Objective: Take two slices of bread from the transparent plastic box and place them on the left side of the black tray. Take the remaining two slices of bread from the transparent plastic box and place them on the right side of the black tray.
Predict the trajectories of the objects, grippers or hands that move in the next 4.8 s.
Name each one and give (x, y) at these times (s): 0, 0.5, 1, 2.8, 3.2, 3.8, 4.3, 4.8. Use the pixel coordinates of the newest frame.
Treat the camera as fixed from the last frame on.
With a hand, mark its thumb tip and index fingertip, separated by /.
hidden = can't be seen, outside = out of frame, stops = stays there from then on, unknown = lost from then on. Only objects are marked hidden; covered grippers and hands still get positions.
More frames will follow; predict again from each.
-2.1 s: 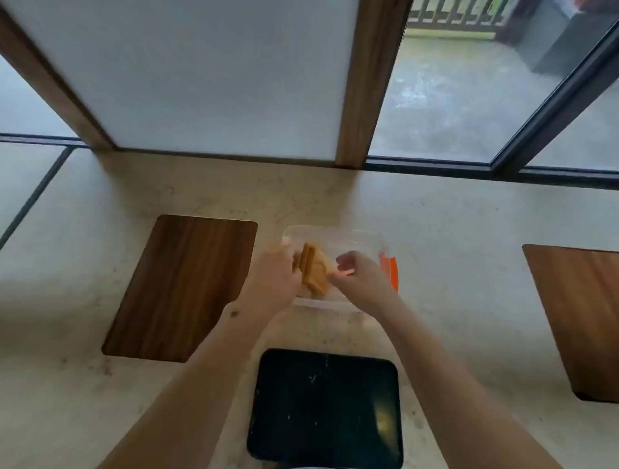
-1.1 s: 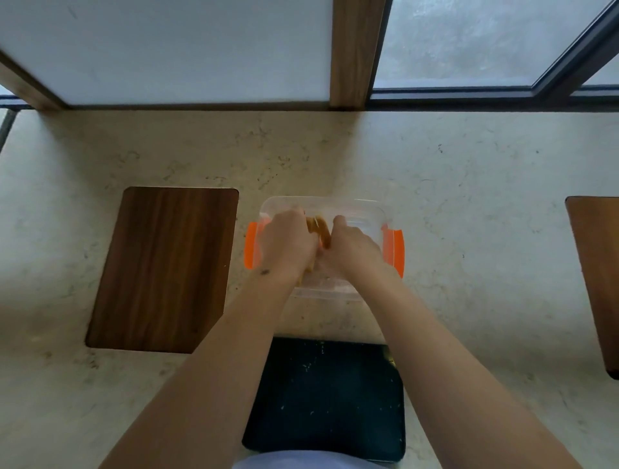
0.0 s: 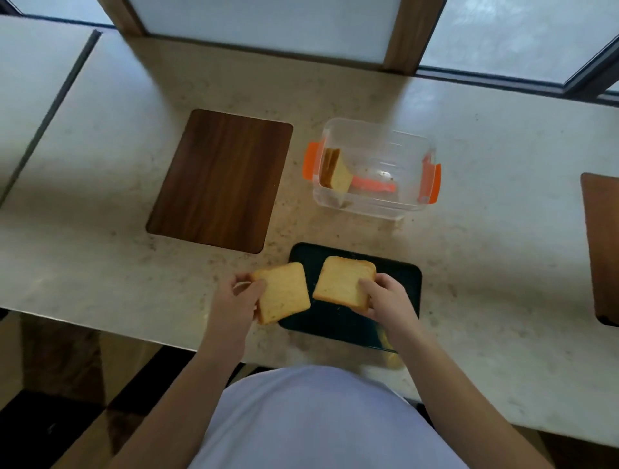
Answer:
slice of bread: (344, 281) (314, 271) (315, 270) (316, 263) stops
slice of bread: (281, 292) (260, 297) (265, 295) (308, 307) (308, 307) (302, 322) stops
slice of bread: (340, 175) (340, 175) (340, 175) (340, 175) (340, 175) (340, 175) (348, 188) (385, 164)
left hand: (262, 281)/(257, 274) (243, 282)/(240, 277) (250, 279)/(245, 271) (293, 302)/(288, 290) (289, 307)/(282, 290) (347, 136)/(350, 130) (342, 161)/(340, 165) (355, 155)/(356, 162)
right hand: (360, 279)/(358, 277) (327, 268)/(331, 266) (317, 291)/(343, 265) (325, 321)/(329, 310) (330, 321)/(335, 313) (342, 159)/(352, 150) (338, 179)/(354, 170) (388, 162)/(387, 164)

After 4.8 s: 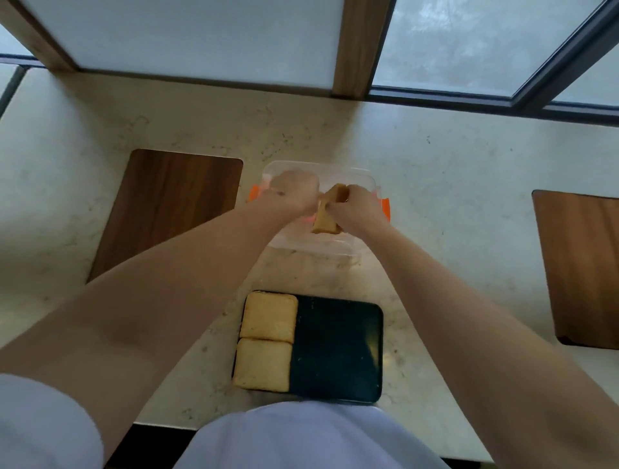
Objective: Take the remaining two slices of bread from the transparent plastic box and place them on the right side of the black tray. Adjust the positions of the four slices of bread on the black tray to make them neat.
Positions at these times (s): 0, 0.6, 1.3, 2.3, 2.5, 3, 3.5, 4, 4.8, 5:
slice of bread: (330, 209) (358, 354) (347, 333) (354, 329) (352, 330) (344, 327) (346, 325) (354, 331) stops
slice of bread: hidden (278, 357) (287, 359) (290, 363) (293, 362) (292, 358) (298, 363) (340, 377) (351, 379) (352, 381)
left hand: (302, 197)/(302, 205) (275, 349)/(270, 338) (285, 343)/(282, 335) (286, 347)/(284, 339) (288, 345)/(287, 338) (287, 344)/(286, 335) (295, 346)/(293, 342) (319, 365)/(311, 352) (327, 367)/(319, 347) (330, 369)/(322, 340)
right hand: (335, 204)/(335, 205) (374, 355)/(370, 349) (361, 326)/(356, 329) (361, 344)/(382, 326) (354, 345)/(370, 312) (354, 346)/(346, 304) (345, 341)/(348, 303) (357, 365)/(361, 358) (373, 379)/(378, 368) (373, 382)/(381, 356)

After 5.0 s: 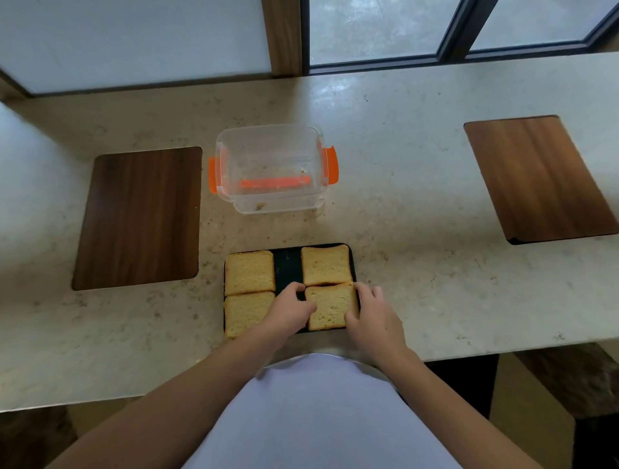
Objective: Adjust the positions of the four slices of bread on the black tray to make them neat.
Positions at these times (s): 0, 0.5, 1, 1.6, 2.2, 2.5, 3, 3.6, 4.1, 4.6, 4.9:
left hand: (312, 305)/(302, 285) (315, 303)/(307, 285) (314, 304)/(307, 287) (315, 305)/(305, 289) (315, 312)/(306, 301) (314, 312)/(305, 301) (310, 309)/(303, 306) (304, 306)/(299, 304) (304, 309)/(302, 308) (304, 311)/(303, 314) (305, 311)/(306, 309)
right hand: (350, 305)/(355, 283) (347, 307)/(350, 286) (346, 292)/(345, 280) (350, 284)/(348, 280) (361, 323)/(364, 307) (353, 325)/(360, 313) (352, 320)/(360, 314) (352, 319)/(350, 314) (353, 324)/(357, 315) (352, 317)/(361, 310) (355, 302)/(359, 292)

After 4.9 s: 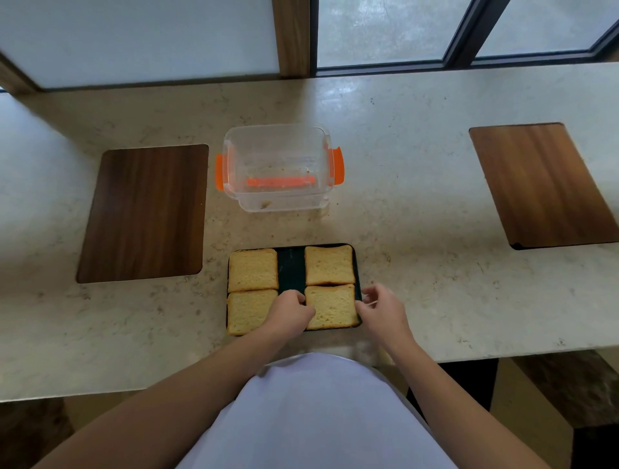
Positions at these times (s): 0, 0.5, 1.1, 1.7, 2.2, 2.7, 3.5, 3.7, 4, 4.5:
slice of bread: (253, 270) (253, 270) (253, 270) (254, 270) (253, 270) (258, 270) (266, 269) stops
left hand: (308, 309)/(308, 308) (303, 306)/(299, 290) (219, 286)/(230, 278) (218, 282)/(231, 276) (216, 280)/(231, 269) (220, 277)/(231, 271) (240, 274)/(242, 270) (240, 266)/(239, 271) (229, 270)/(237, 278) (219, 279)/(233, 306)
right hand: (357, 302)/(361, 292) (352, 301)/(354, 288) (282, 277)/(287, 262) (275, 277)/(281, 263) (276, 273)/(280, 257) (276, 272)/(283, 259) (285, 272)/(290, 259) (285, 273)/(293, 259) (285, 299)/(295, 286) (282, 314)/(286, 309)

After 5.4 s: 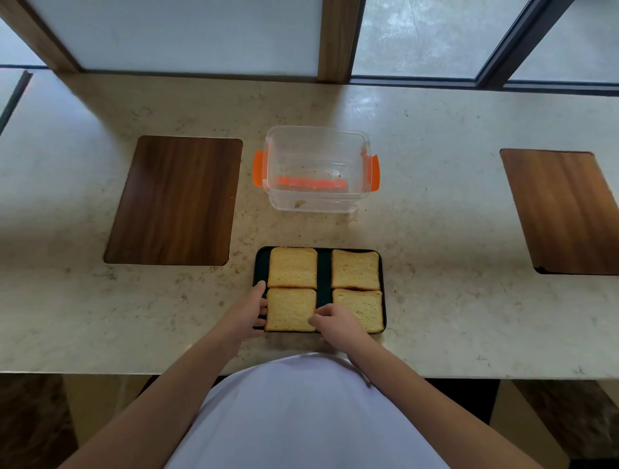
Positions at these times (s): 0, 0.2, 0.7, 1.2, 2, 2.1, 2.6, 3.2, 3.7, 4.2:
left hand: (264, 282)/(269, 303) (267, 287)/(272, 303) (332, 265)/(333, 284) (349, 281)/(332, 265) (343, 282)/(323, 259) (343, 282)/(323, 259) (344, 290)/(335, 275) (346, 309)/(339, 308) (342, 312)/(335, 319) (341, 311)/(333, 317)
right hand: (313, 319)/(318, 322) (311, 317)/(311, 316) (365, 286)/(364, 276) (370, 275)/(378, 264) (363, 271)/(365, 267) (363, 270)/(365, 267) (368, 280)/(371, 274) (373, 303)/(380, 297) (366, 306)/(369, 307) (365, 304)/(366, 305)

